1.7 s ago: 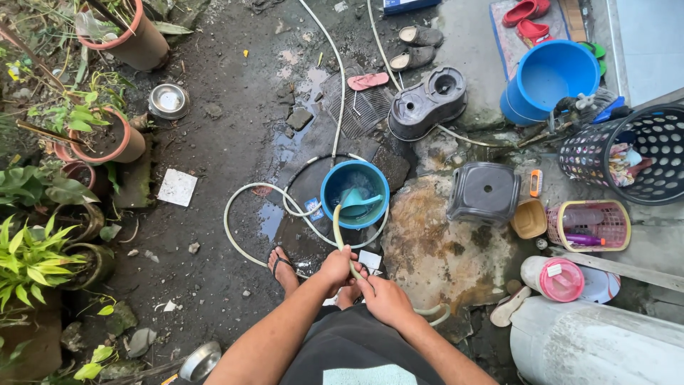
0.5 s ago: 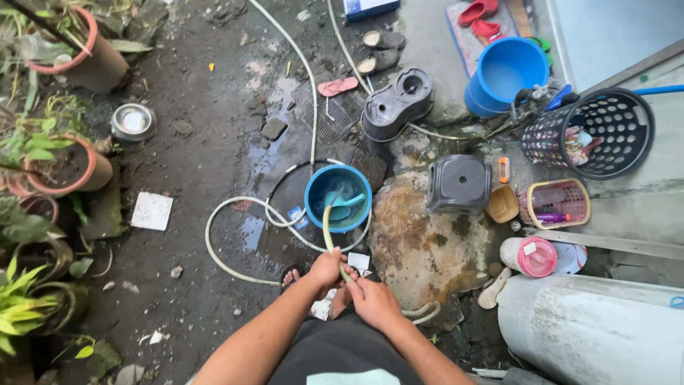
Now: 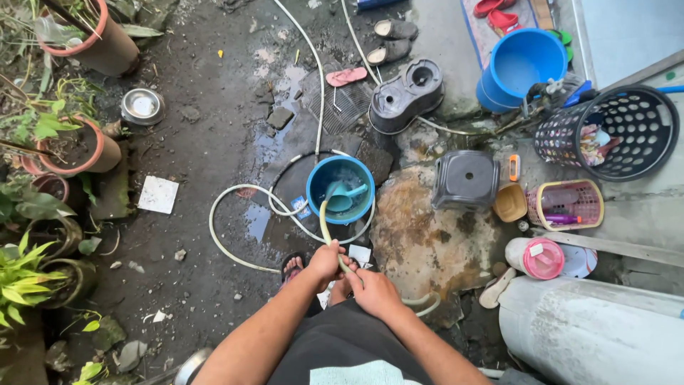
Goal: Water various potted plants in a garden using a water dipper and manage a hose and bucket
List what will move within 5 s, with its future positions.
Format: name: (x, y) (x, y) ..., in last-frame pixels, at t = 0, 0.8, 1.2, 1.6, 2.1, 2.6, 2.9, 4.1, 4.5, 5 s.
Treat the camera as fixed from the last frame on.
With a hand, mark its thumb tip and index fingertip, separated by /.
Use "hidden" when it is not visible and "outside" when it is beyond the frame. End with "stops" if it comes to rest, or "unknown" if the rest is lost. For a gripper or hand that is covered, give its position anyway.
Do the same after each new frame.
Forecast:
pale green garden hose: (325, 231) (321, 224) (328, 216) (350, 211) (362, 208) (366, 210) (364, 210) (367, 217) (370, 224) (349, 248)
left hand: (333, 241)/(344, 250) (332, 234)/(341, 246) (339, 227)/(349, 236) (362, 220)/(373, 227) (377, 210)/(390, 214) (379, 210)/(393, 215) (379, 211)/(392, 216) (382, 217)/(396, 220) (386, 224)/(398, 228) (366, 253)/(378, 259)
right hand: (349, 275)/(354, 282) (344, 265)/(350, 277) (357, 252)/(362, 264) (392, 239)/(397, 247) (412, 224)/(415, 225) (414, 224)/(420, 226) (414, 225)/(422, 230) (418, 232)/(429, 236) (420, 243)/(424, 241) (393, 285)/(397, 279)

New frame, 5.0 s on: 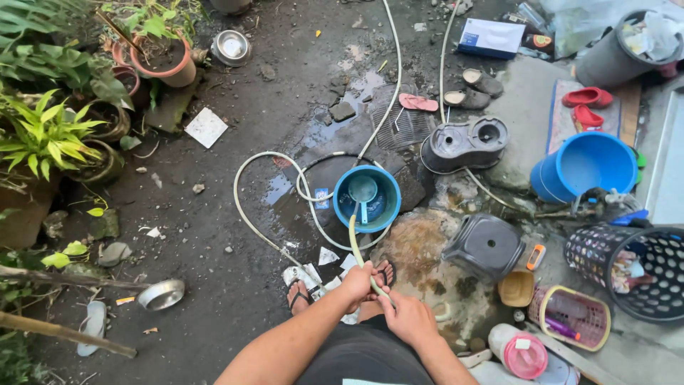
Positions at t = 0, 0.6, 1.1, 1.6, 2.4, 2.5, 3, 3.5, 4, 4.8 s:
pale green garden hose: (355, 249) (337, 257) stops
left hand: (368, 262)/(376, 272) (346, 271)/(352, 282) (349, 273)/(355, 286) (346, 275)/(352, 288) stops
right hand: (381, 300)/(386, 298) (346, 316)/(355, 311) (351, 318)/(359, 320) (348, 320)/(358, 327) (346, 318)/(355, 322) (346, 318)/(356, 326) (347, 320)/(355, 321) (347, 320)/(358, 330) stops

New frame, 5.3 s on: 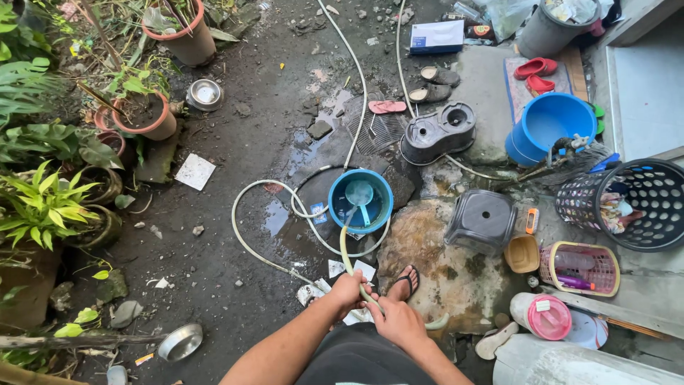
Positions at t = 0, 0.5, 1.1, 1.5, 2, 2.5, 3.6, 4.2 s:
right hand: (368, 305)/(381, 313) (369, 306)/(379, 311) (367, 303)/(376, 307) (366, 303)/(373, 302) (365, 304)/(371, 303) (365, 304)/(372, 304) (364, 304)/(369, 298) (364, 304)/(369, 298)

